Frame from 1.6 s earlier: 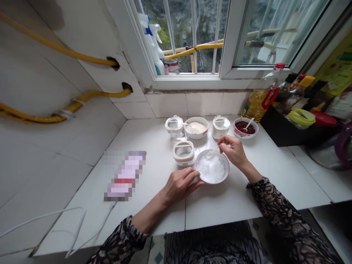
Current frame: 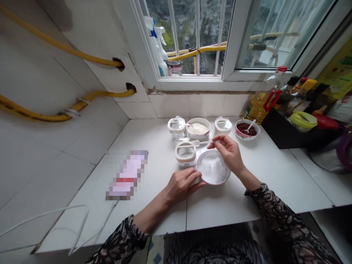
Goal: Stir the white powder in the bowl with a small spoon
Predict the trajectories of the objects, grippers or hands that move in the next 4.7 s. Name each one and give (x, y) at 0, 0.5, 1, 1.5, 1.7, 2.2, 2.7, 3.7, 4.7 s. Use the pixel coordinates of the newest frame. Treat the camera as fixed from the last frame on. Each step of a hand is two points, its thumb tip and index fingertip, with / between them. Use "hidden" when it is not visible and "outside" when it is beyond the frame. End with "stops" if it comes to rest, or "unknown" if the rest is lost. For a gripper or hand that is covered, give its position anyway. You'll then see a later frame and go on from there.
small white plastic spoon: (203, 142) (214, 151) (218, 157) (214, 151) (219, 153) (214, 152) (193, 149) (215, 152) (193, 149)
right hand: (214, 143)/(212, 142) (222, 146)/(219, 149) (222, 146)/(219, 148) (224, 144)/(221, 145) (221, 148)/(218, 150) (222, 144)/(220, 146) (206, 149)/(200, 151) (224, 146)/(221, 148) (210, 150)/(203, 152)

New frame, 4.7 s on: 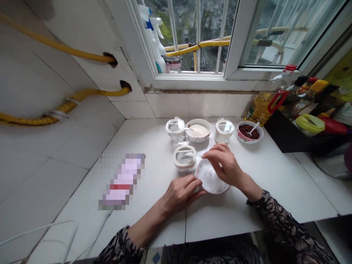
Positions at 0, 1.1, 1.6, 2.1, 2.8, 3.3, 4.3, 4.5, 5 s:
small white plastic spoon: (194, 156) (217, 157) (217, 156) (216, 158) (192, 159) (215, 158) (203, 148) (191, 158) (216, 160)
right hand: (212, 157)/(204, 160) (223, 153)/(220, 156) (227, 150)/(224, 151) (224, 152)/(221, 154) (207, 160)/(199, 162) (221, 154)/(217, 158) (215, 149)/(211, 149) (207, 160)/(197, 162) (222, 154)/(219, 158)

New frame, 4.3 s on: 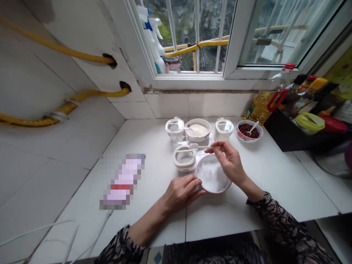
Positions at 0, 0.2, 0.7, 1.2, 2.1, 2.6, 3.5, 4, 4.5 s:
small white plastic spoon: (202, 147) (191, 157) (215, 159) (218, 158) (209, 151) (201, 152) (216, 157) (215, 157) (195, 151)
right hand: (214, 149)/(211, 148) (206, 159)/(196, 161) (222, 153)/(218, 158) (226, 150)/(222, 153) (221, 146)/(218, 147) (214, 154)/(204, 155) (223, 150)/(219, 153) (224, 149)/(220, 152) (209, 154)/(201, 153)

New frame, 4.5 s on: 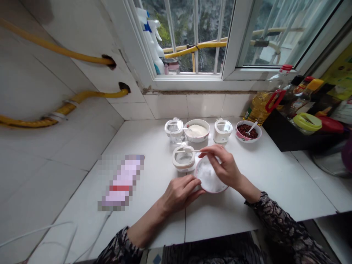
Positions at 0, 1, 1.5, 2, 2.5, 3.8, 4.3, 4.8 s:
small white plastic spoon: (194, 151) (215, 158) (216, 159) (215, 158) (205, 148) (217, 159) (216, 159) (209, 146)
right hand: (208, 155)/(200, 153) (224, 151)/(219, 154) (223, 152)/(219, 155) (222, 152)/(218, 155) (217, 148)/(212, 147) (224, 151)/(220, 156) (223, 152)/(218, 156) (222, 145)/(218, 145)

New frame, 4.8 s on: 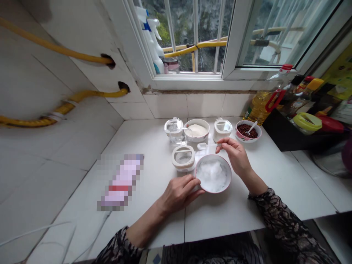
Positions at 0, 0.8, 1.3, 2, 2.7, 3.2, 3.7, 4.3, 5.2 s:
small white plastic spoon: (209, 146) (212, 160) (216, 155) (197, 152) (215, 157) (212, 159) (215, 158) (213, 157) (198, 150)
right hand: (221, 144)/(218, 144) (219, 154)/(215, 159) (225, 148)/(221, 150) (210, 155)/(202, 156) (223, 151)/(219, 154) (219, 154)/(215, 158) (223, 150)/(219, 153) (220, 152)/(217, 156) (210, 152)/(205, 150)

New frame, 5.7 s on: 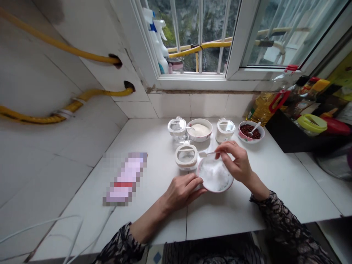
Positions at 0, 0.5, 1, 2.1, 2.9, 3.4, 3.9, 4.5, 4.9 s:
small white plastic spoon: (209, 153) (219, 160) (219, 157) (223, 157) (222, 159) (221, 154) (192, 161) (218, 161) (221, 157)
right hand: (220, 152)/(214, 155) (224, 153)/(220, 159) (229, 148)/(225, 151) (231, 149)/(227, 155) (228, 150)/(224, 155) (230, 146)/(227, 148) (207, 160)/(197, 163) (224, 153)/(221, 159) (229, 149)/(225, 152)

